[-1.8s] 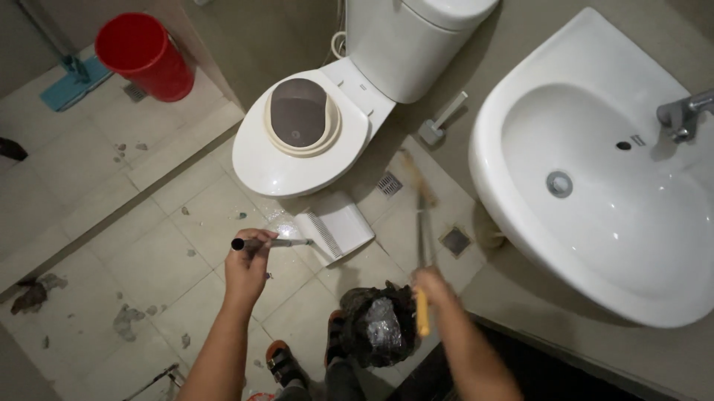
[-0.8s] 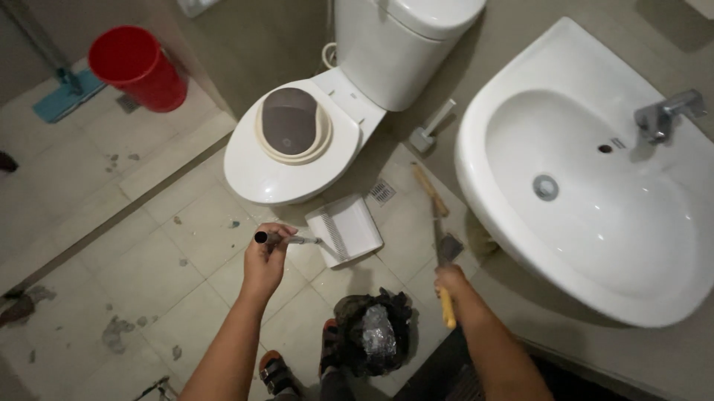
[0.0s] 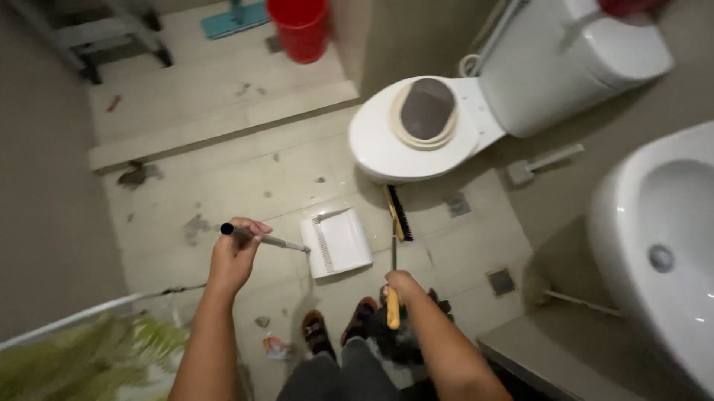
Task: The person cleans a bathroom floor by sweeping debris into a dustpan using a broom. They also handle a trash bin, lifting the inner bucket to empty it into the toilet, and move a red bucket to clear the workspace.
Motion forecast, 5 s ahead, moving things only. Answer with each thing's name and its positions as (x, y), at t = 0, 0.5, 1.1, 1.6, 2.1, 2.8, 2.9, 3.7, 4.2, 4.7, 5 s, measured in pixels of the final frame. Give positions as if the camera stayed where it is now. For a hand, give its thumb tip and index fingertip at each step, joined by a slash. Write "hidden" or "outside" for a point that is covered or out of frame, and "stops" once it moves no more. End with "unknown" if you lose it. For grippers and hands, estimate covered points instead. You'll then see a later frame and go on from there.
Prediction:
broom with yellow head and grip: (394, 247) (372, 237) (284, 236) (321, 219) (284, 198) (281, 171) (275, 159) (276, 179) (288, 194) (259, 226) (286, 209)
white long-handled dustpan: (334, 243) (232, 244) (172, 255) (173, 255) (159, 242) (174, 208) (180, 209) (195, 228) (184, 238) (192, 250) (190, 253)
left hand: (257, 237)/(254, 233) (162, 256)/(153, 255) (113, 278)/(103, 275) (113, 282)/(100, 279) (112, 271)/(99, 268) (130, 247)/(117, 243) (136, 247)/(124, 244) (155, 253)/(147, 249) (151, 250)/(146, 249) (158, 249)/(155, 251) (161, 253)/(158, 254)
right hand: (388, 274)/(386, 281) (382, 261)/(382, 267) (289, 251)/(290, 254) (326, 248)/(326, 255) (305, 216)/(302, 222) (298, 189)/(302, 192) (300, 173)/(306, 177) (310, 194)/(317, 194) (325, 222)/(325, 222) (303, 242)/(313, 240) (307, 235)/(318, 239)

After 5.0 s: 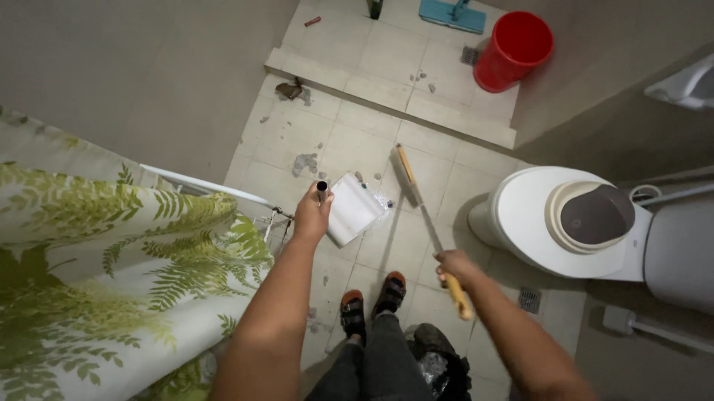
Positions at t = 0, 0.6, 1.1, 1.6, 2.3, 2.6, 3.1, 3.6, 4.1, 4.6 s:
broom with yellow head and grip: (427, 221) (403, 219) (404, 222) (395, 203) (388, 190) (391, 228) (390, 202) (384, 204) (381, 210) (392, 195)
left hand: (332, 195)/(327, 193) (329, 198)/(324, 197) (317, 202)/(312, 202) (337, 174)/(327, 163) (340, 168)/(326, 151) (338, 170)/(327, 160) (333, 179)/(321, 168) (328, 184)/(317, 176) (324, 187)/(315, 183) (323, 184)/(310, 175)
right hand: (433, 255)/(435, 263) (423, 258)/(425, 265) (430, 261)/(429, 265) (408, 238)/(407, 242) (408, 225)/(406, 231) (420, 252)/(420, 258) (415, 238)/(414, 246) (449, 247)/(447, 248) (432, 254)/(430, 256) (437, 243)/(433, 245)

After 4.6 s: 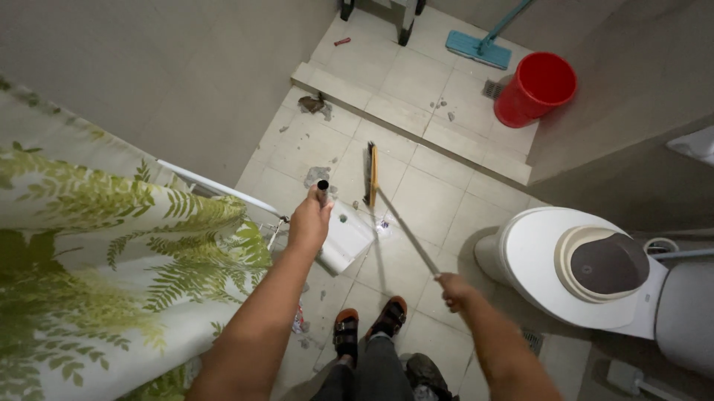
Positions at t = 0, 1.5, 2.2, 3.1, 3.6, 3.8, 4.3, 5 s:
broom with yellow head and grip: (399, 221) (388, 229) (382, 198) (353, 152) (361, 178) (372, 187) (373, 135) (375, 154)
white long-handled dustpan: (343, 237) (341, 244) (341, 245) (354, 227) (333, 213) (337, 215) (338, 212) (335, 210)
left hand: (331, 204)/(320, 194) (332, 222)/(323, 223) (323, 219)/(311, 216) (316, 245)/(312, 247) (319, 230)/(317, 234) (322, 224)/(320, 228) (316, 218)/(309, 221) (311, 210)/(302, 212)
right hand: (439, 276)/(435, 277) (425, 278)/(428, 276) (439, 238)/(442, 235) (418, 157)/(406, 153) (420, 174)/(414, 171) (437, 172)/(430, 168) (441, 152)/(440, 146) (442, 170)/(433, 159)

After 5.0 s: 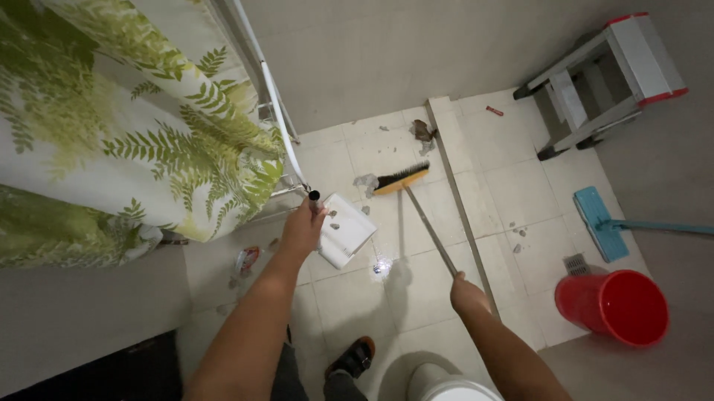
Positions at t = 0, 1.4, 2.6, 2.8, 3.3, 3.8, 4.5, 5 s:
broom with yellow head and grip: (425, 221) (412, 219) (404, 248) (413, 253) (398, 253) (402, 252) (401, 250) (377, 272)
white long-handled dustpan: (343, 229) (333, 229) (337, 237) (338, 238) (334, 239) (331, 255) (326, 253) (328, 258)
left hand: (325, 210)/(318, 206) (325, 208)/(319, 204) (332, 208)/(323, 204) (331, 212)/(323, 209) (325, 237)/(318, 228) (314, 238)/(307, 236) (311, 241)/(302, 235) (315, 241)/(310, 232)
right hand: (461, 289)/(465, 273) (456, 290)/(460, 270) (465, 308)/(461, 294) (476, 312)/(476, 301) (416, 295)/(419, 292) (438, 301)/(442, 296) (445, 305)/(441, 306) (405, 312)/(403, 315)

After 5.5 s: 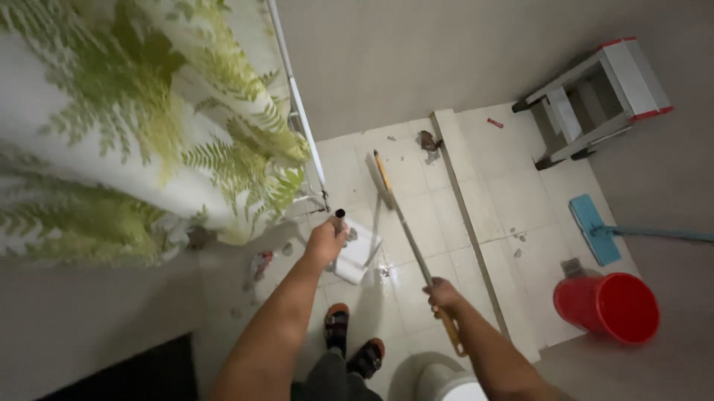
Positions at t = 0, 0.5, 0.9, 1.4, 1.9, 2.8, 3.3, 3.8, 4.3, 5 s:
broom with yellow head and grip: (411, 239) (404, 237) (459, 160) (476, 134) (491, 138) (498, 137) (479, 147) (470, 165) (490, 168) (466, 183)
white long-handled dustpan: (354, 250) (353, 240) (391, 202) (448, 132) (457, 128) (450, 135) (452, 138) (453, 141) (447, 148) (439, 147)
left hand: (348, 231)/(342, 228) (363, 210)/(357, 204) (387, 182)/(382, 184) (435, 144)/(434, 145) (437, 135)/(437, 129) (438, 140)/(434, 134) (441, 138)/(437, 138) (442, 149)/(438, 143) (436, 151)/(432, 147) (433, 155)/(430, 155)
right hand: (421, 286)/(423, 284) (444, 296)/(447, 294) (499, 211)/(504, 207) (516, 163)/(517, 163) (544, 163)/(539, 166) (548, 160)/(543, 162) (536, 173)/(532, 175) (507, 192)/(504, 196) (551, 193)/(544, 196) (513, 223)/(502, 216)

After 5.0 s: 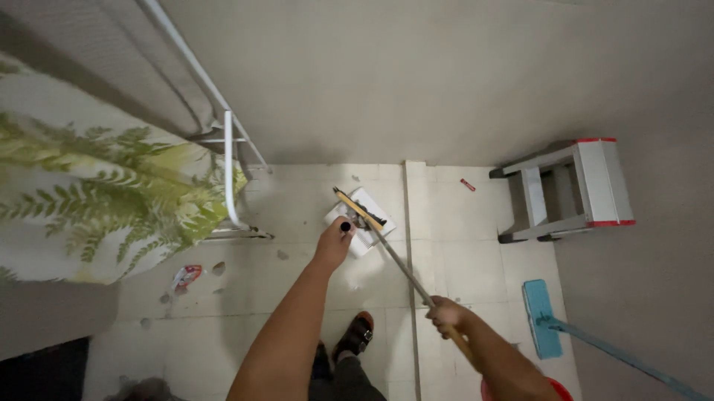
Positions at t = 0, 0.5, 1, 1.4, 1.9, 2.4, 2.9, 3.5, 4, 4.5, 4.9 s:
broom with yellow head and grip: (396, 258) (407, 255) (392, 235) (358, 257) (278, 323) outside outside outside outside outside outside
white long-handled dustpan: (363, 223) (329, 268) (297, 304) (284, 324) outside outside outside outside outside outside outside
left hand: (353, 230)/(352, 229) (326, 239)/(322, 234) (279, 280)/(275, 273) (225, 335)/(220, 331) outside outside outside outside outside outside outside
right hand: (428, 316)/(425, 302) (454, 319)/(448, 312) (464, 264)/(458, 259) (442, 250)/(435, 239) (370, 287)/(358, 280) (270, 355)/(260, 361) (201, 387)/(193, 399) (169, 357)/(162, 356) (158, 357)/(151, 355) (128, 379)/(115, 379) (122, 380)/(122, 375)

